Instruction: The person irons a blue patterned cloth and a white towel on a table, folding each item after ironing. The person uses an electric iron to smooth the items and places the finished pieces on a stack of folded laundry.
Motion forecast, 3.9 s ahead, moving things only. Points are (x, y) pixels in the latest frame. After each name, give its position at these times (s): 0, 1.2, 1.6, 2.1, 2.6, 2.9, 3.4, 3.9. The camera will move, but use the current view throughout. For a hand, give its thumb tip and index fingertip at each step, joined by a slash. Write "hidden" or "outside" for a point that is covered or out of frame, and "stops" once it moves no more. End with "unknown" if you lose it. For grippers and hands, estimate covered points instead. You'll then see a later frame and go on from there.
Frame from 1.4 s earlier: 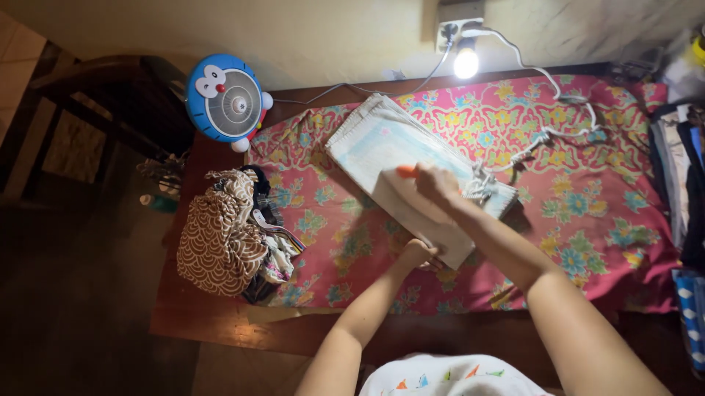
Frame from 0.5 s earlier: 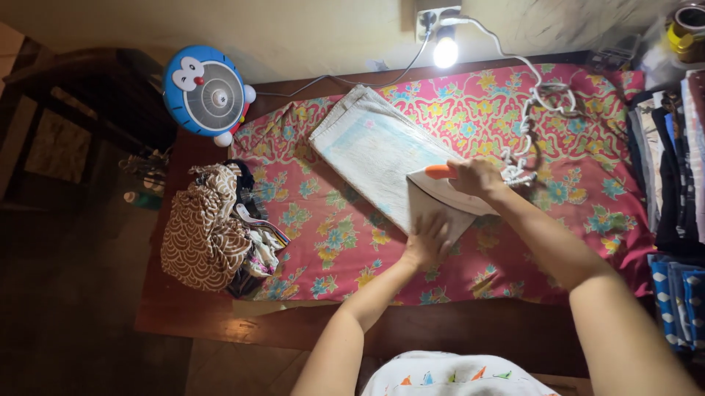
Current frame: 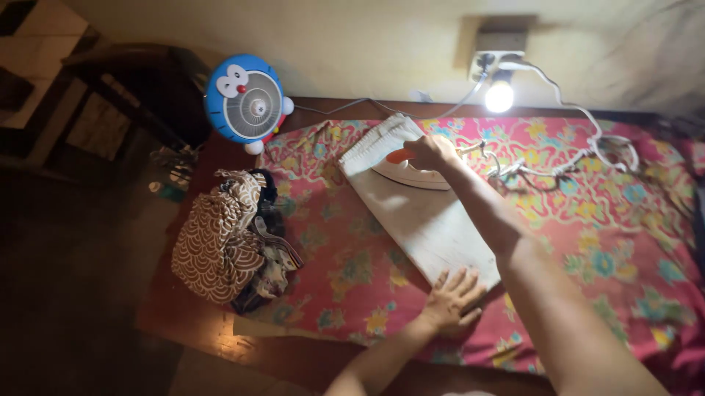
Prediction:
white and orange electric iron: (416, 167) (490, 227) (529, 187) (538, 198) stops
white towel with pale blue print: (424, 215) (424, 215) (424, 215) (433, 213) (422, 221) (417, 212) (419, 197) (419, 201)
left hand: (480, 312)/(486, 284) (437, 293)/(443, 255) (454, 298)/(470, 271) (434, 246)/(439, 262) (395, 245)/(417, 251) (391, 238)/(388, 238) (384, 218)/(382, 226) (386, 244)/(382, 248)
right hand: (417, 159)/(415, 154) (484, 204)/(488, 211) (528, 172)/(537, 152) (477, 268)/(473, 265) (438, 218)/(439, 214) (406, 182)/(401, 173) (401, 194)/(401, 175) (491, 179)/(518, 163)

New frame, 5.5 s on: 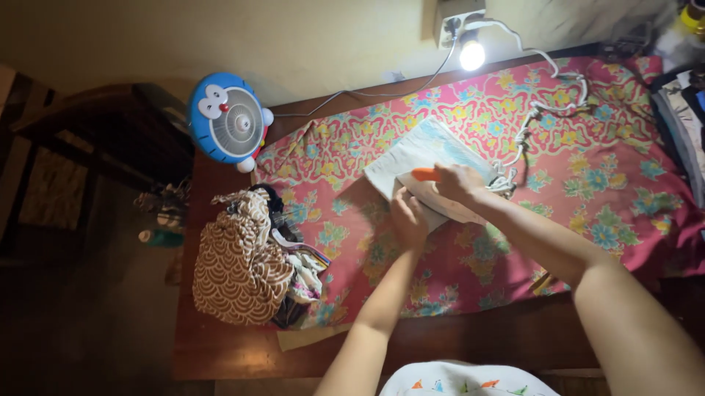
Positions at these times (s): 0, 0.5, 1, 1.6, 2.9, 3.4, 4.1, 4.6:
white and orange electric iron: (445, 191) (429, 139) (476, 138) (500, 149) (437, 149) (437, 166) (490, 176) (494, 138)
white towel with pale blue print: (427, 167) (427, 167) (436, 163) (390, 175) (442, 174) stops
left hand: (409, 197)/(402, 186) (436, 202)/(414, 187) (419, 207)/(396, 196) (365, 161)/(344, 170) (397, 206)/(394, 215) (393, 207)/(395, 220) (442, 183)/(426, 167) (452, 190)/(433, 175)
right hand: (436, 186)/(438, 175) (423, 131)/(426, 120) (474, 123)/(479, 114) (499, 137)/(504, 130) (424, 139)/(422, 125) (426, 160)/(427, 152) (487, 169)/(489, 154) (493, 127)/(500, 120)

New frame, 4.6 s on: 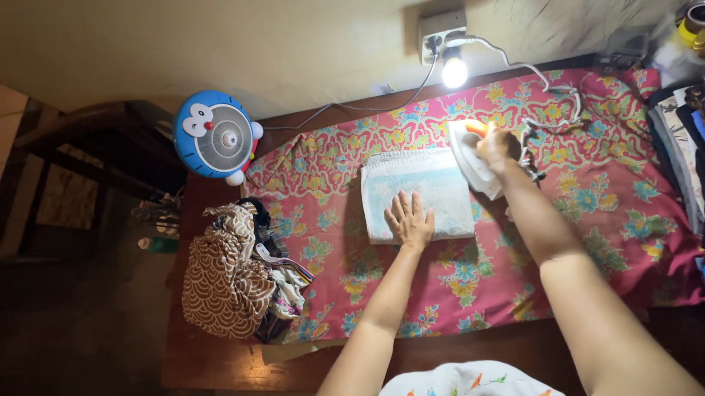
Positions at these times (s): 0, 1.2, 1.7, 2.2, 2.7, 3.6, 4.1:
white and orange electric iron: (479, 155) (510, 158) stops
white towel with pale blue print: (418, 195) (425, 217) (527, 252) outside outside outside outside
left hand: (432, 211)/(414, 194) (417, 150)/(433, 157) (532, 174)/(544, 185) (682, 155)/(666, 152) outside outside outside
right hand: (480, 143)/(488, 135) (430, 256)/(427, 254) (611, 260)/(594, 254) outside outside outside outside

